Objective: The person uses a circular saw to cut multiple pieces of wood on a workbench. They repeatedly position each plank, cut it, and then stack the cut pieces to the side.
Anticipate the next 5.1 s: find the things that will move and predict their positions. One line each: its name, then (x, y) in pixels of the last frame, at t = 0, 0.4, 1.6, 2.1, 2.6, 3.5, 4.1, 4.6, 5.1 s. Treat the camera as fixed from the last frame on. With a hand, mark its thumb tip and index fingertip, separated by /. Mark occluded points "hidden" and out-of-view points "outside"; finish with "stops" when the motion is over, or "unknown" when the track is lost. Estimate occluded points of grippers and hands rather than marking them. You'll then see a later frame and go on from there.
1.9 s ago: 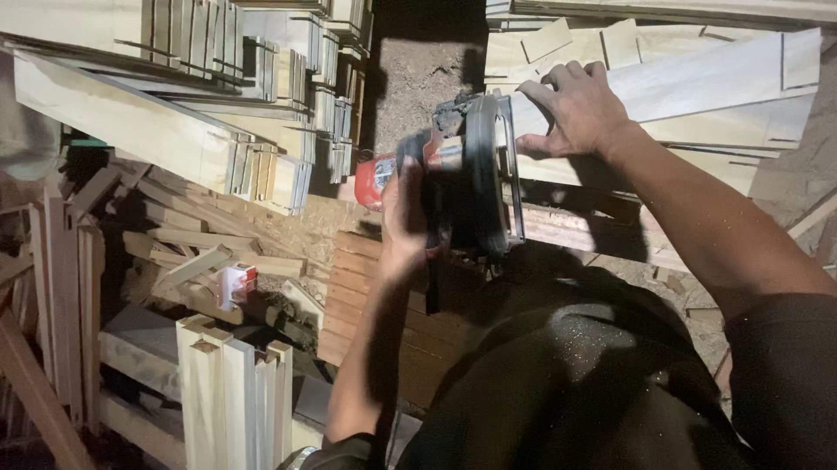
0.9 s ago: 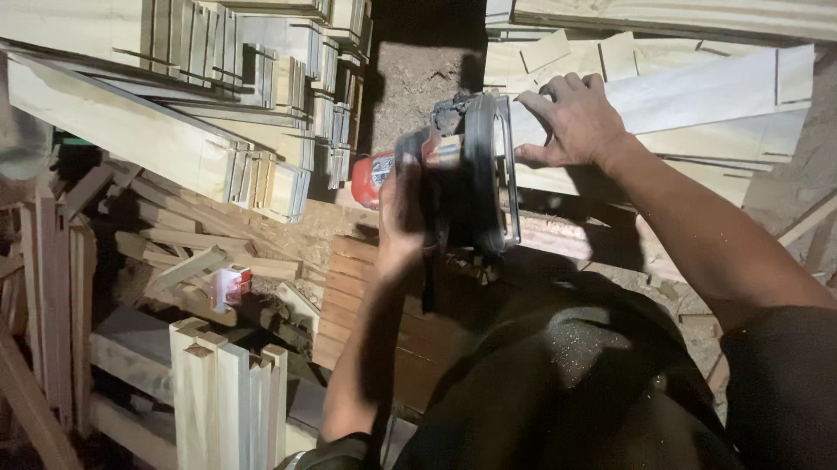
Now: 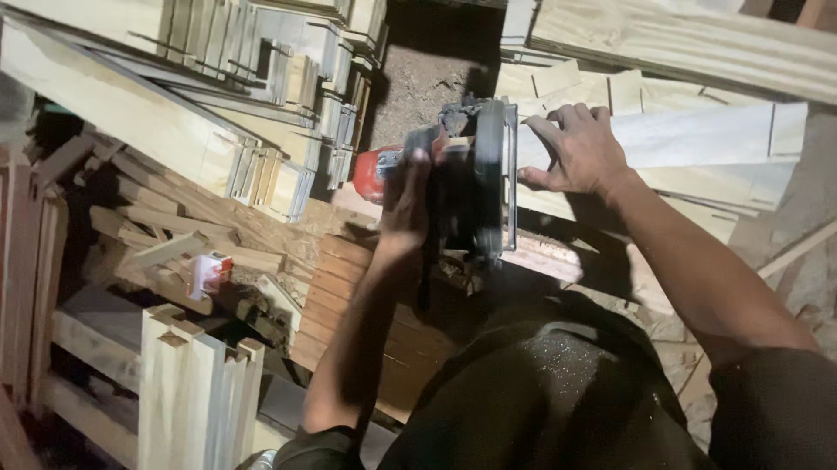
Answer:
red and black circular saw: (451, 178) (453, 175) (456, 156) (457, 123) (423, 209) (405, 257) (409, 259) (436, 236) (462, 218)
pale notched wooden plank: (667, 140) (670, 142) (666, 143) (667, 141) (646, 146) (632, 249) (646, 152) (646, 147) (665, 141)
left hand: (418, 160)/(427, 159) (425, 150)/(434, 161) (417, 130)/(433, 134) (416, 78)/(448, 94) (432, 220)/(414, 196) (393, 262)/(371, 231) (390, 259)/(376, 232) (400, 245)/(397, 219) (438, 216)/(434, 186)
right hand: (522, 179)/(533, 125) (523, 181)/(534, 126) (520, 183)/(533, 129) (523, 181)/(533, 129) (525, 176)/(530, 116) (586, 189)/(596, 188) (577, 154)/(597, 116) (529, 174)/(544, 116) (532, 171)/(545, 113)

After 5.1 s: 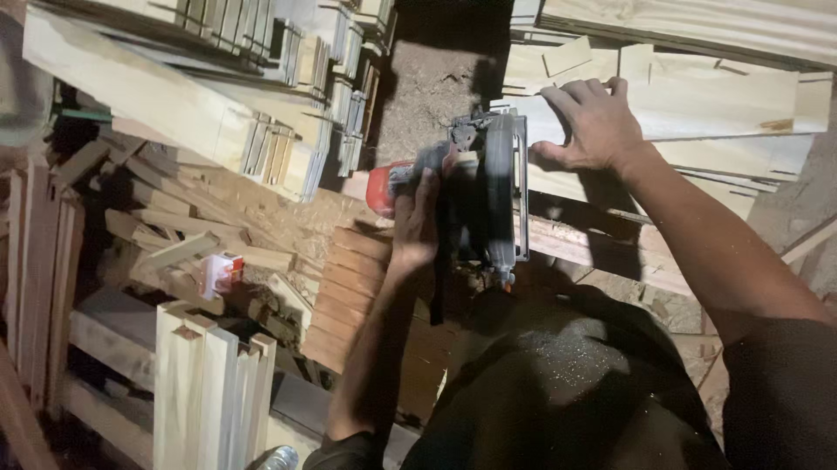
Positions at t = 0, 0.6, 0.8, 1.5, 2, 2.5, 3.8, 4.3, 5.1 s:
red and black circular saw: (464, 193) (478, 177) (478, 177) (480, 172) (481, 164) (479, 157) (479, 124) (475, 110) (466, 112)
pale notched wooden plank: (670, 111) (687, 112) (686, 110) (685, 113) (684, 111) stops
left hand: (440, 193)/(435, 161) (436, 163)/(460, 171) (431, 164)/(456, 163) (438, 151)/(461, 164) (445, 170)/(462, 172) (431, 138)/(449, 158) (434, 94)/(460, 117) (434, 76)/(451, 102) (413, 80)/(451, 114)

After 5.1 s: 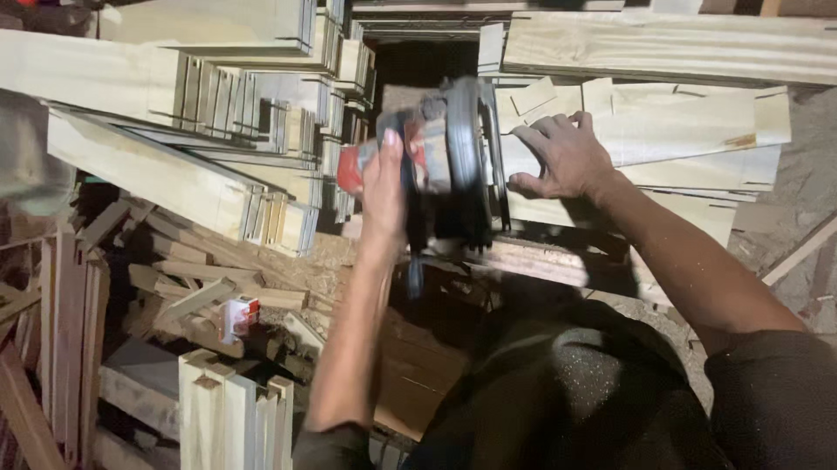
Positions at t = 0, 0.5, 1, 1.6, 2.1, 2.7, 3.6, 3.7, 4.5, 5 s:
red and black circular saw: (434, 163) (450, 223) (448, 205) (440, 165) (432, 150) (377, 254) (428, 231) (428, 227) (432, 210) (431, 198)
pale notched wooden plank: (645, 134) (644, 135) (644, 139) (644, 140) (644, 147) (619, 143) (630, 154) stops
left hand: (382, 141)/(422, 165) (434, 256)/(422, 209) (402, 194)/(430, 205) (396, 135)/(421, 165) (378, 119)/(409, 138) (315, 248)/(352, 219) (386, 215)/(418, 215) (383, 218)/(415, 208) (385, 196)/(421, 196) (384, 182)/(411, 203)
right hand: (515, 185)/(520, 136) (512, 188)/(520, 135) (511, 189)/(518, 140) (512, 188)/(517, 138) (515, 188)/(522, 133) (541, 175)/(541, 128) (499, 189)/(509, 136) (499, 191)/(510, 136) (501, 191)/(509, 139) (501, 194)/(509, 144)

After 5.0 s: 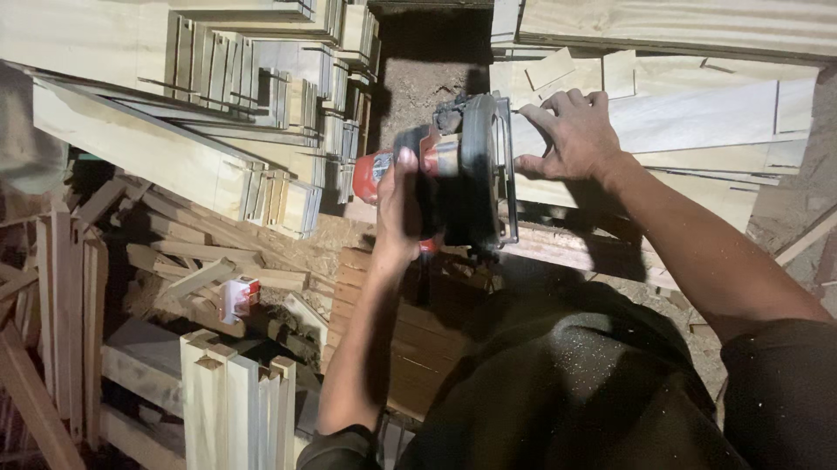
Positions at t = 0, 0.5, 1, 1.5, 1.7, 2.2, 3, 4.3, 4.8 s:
red and black circular saw: (449, 172) (448, 157) (445, 139) (428, 118) (415, 162) (414, 269) (401, 341) (399, 332) (398, 332)
pale notched wooden plank: (660, 123) (663, 122) (663, 123) (652, 123) (647, 119) (658, 130) (637, 134) (579, 213) (553, 237)
left hand: (400, 156)/(426, 178) (403, 133)/(436, 144) (398, 108)/(423, 132) (378, 80)/(410, 101) (355, 142)/(394, 155) (349, 273)/(375, 242) (371, 362)/(370, 358) (381, 359)/(391, 355) (381, 382)/(393, 381)
right hand: (516, 171)/(524, 118) (517, 171)/(527, 119) (517, 169)/(525, 118) (518, 164)/(523, 113) (522, 157)/(521, 108) (522, 141)/(505, 110) (527, 141)/(530, 103) (563, 245)/(568, 153) (549, 280)/(544, 187)

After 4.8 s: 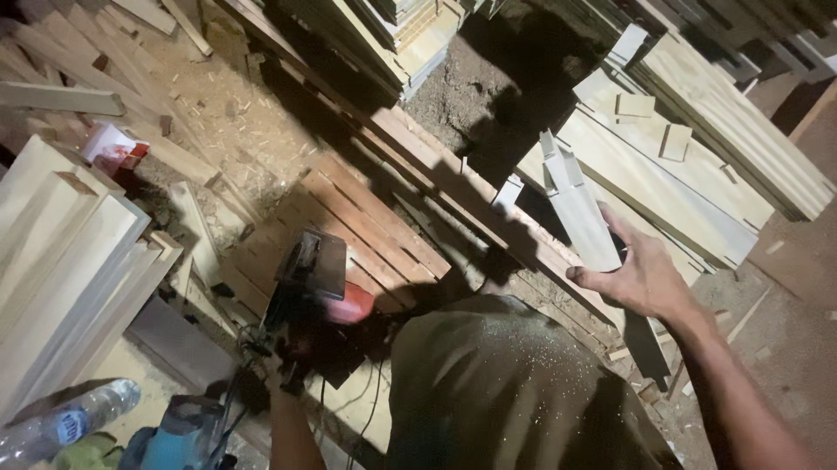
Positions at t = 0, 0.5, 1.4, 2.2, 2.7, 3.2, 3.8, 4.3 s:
pale notched wooden plank: (596, 248) (595, 249) (621, 236) (545, 233) (594, 252) (600, 254) (625, 271) (539, 256)
left hand: (267, 334)/(282, 339) (163, 341)/(166, 342) (486, 227)/(456, 189) (503, 247)/(470, 205) (477, 244)/(453, 195) (473, 241)/(459, 196) (476, 240)/(469, 213) (478, 243)/(475, 228)
right hand: (578, 282)/(605, 205) (563, 287)/(585, 201) (585, 281)/(582, 194) unknown

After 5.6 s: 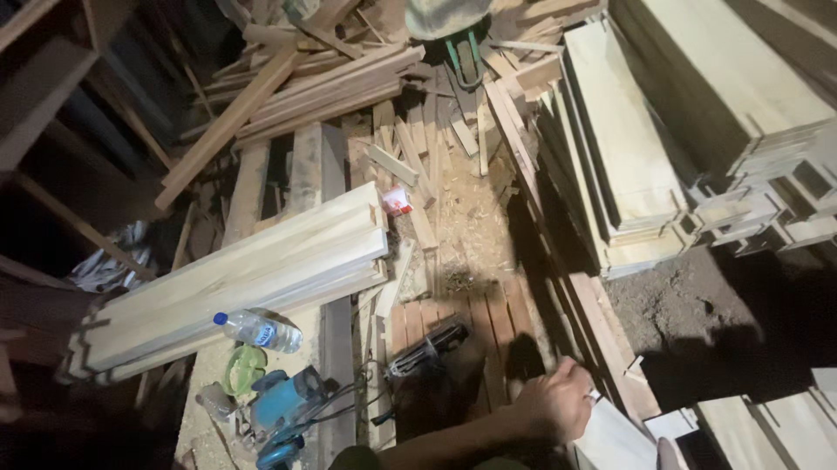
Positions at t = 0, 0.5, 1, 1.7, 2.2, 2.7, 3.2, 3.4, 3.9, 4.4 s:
pale notched wooden plank: (619, 445) hidden hidden (645, 430) outside outside outside outside outside outside
left hand: (585, 398)/(581, 387) (536, 433)/(534, 429) (547, 443)/(555, 401) (526, 364)/(532, 359) (490, 422)/(529, 403) (515, 407)/(552, 403) (539, 392)/(589, 415) (551, 382)/(596, 423) outside outside

